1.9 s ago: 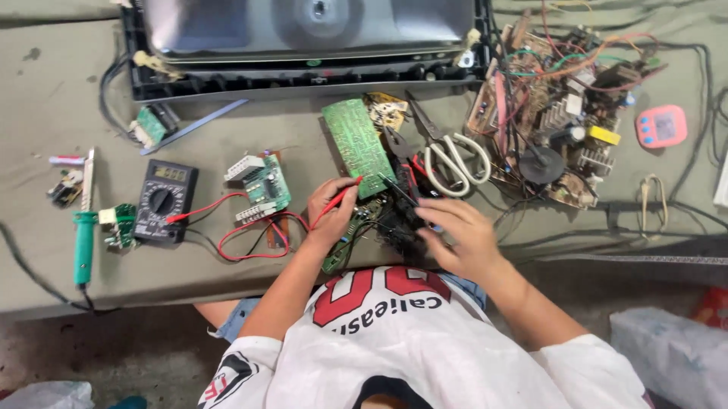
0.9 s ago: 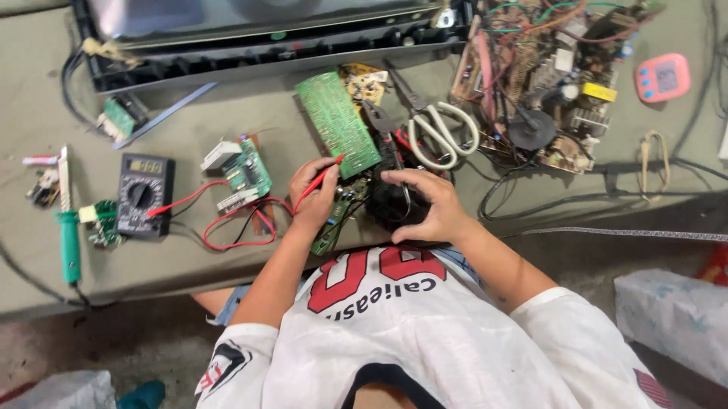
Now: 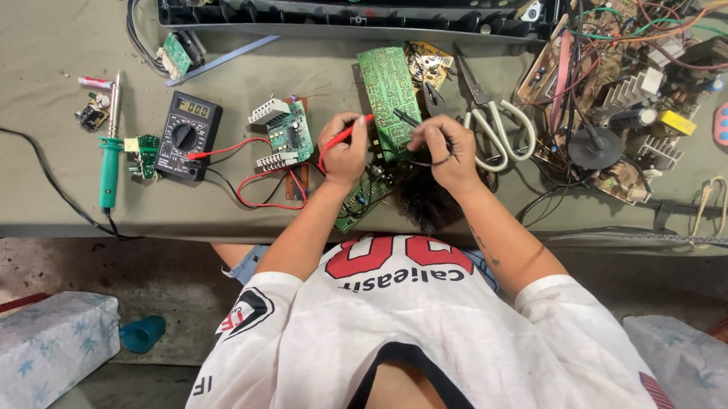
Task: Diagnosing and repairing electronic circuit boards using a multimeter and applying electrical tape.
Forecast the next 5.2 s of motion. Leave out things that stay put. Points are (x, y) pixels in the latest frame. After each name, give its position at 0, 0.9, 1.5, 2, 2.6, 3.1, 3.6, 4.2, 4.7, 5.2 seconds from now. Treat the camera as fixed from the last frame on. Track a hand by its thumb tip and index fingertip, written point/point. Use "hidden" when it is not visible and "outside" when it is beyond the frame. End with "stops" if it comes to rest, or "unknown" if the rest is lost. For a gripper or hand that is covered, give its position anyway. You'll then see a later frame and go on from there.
right hand: (425, 124)/(412, 131) (403, 121)/(396, 129) (402, 121)/(396, 128) (404, 118)/(397, 127) (406, 119)/(398, 127) (405, 118)/(398, 124) (411, 115)/(404, 123) stops

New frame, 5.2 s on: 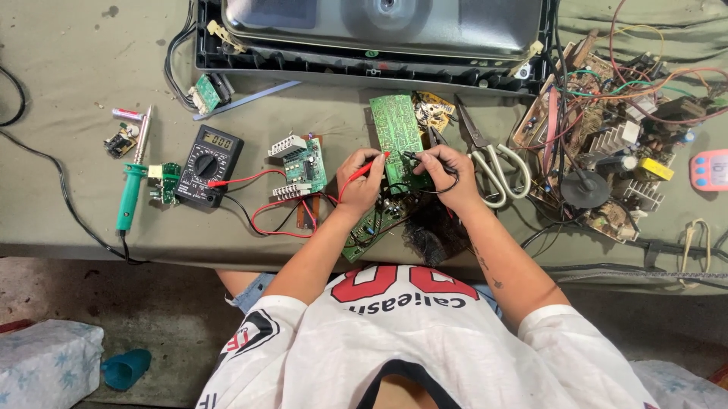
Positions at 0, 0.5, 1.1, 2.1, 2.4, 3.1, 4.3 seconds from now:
red multimeter probe: (364, 169) (363, 169) (362, 170) (363, 169) (366, 174) (382, 213) (302, 190)
black multimeter probe: (424, 159) (416, 160) (403, 168) (409, 174) (414, 185) (401, 210) (310, 187)
left hand: (382, 155)/(381, 156) (381, 155)/(380, 153) (380, 154)/(380, 153) (382, 156)/(381, 155) (383, 160)/(383, 158) (411, 217)/(398, 192) (309, 188)/(307, 182)
right hand: (422, 151)/(414, 157) (419, 152)/(411, 156) (415, 160)/(408, 166) (412, 172)/(410, 170) (412, 184)/(412, 176) (405, 204)/(398, 187) (421, 212)/(429, 184)

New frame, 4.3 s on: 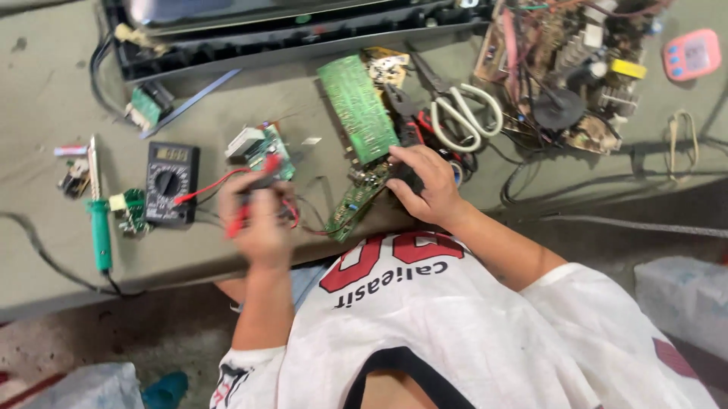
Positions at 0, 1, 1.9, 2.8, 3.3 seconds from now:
red multimeter probe: (257, 189) (149, 168) (138, 187) stops
black multimeter probe: (257, 185) (209, 155) stops
white-handled scissors: (449, 97) (449, 97) (449, 97) (448, 95) (421, 124)
left hand: (264, 185)/(261, 180) (92, 198)/(137, 173) (351, 204)/(335, 192) (370, 205)/(358, 178) (383, 217)/(370, 194)
right hand: (388, 179)/(388, 149) (398, 165)/(398, 145) (409, 171)/(411, 154) (444, 139)/(443, 100) (418, 175)/(428, 136)

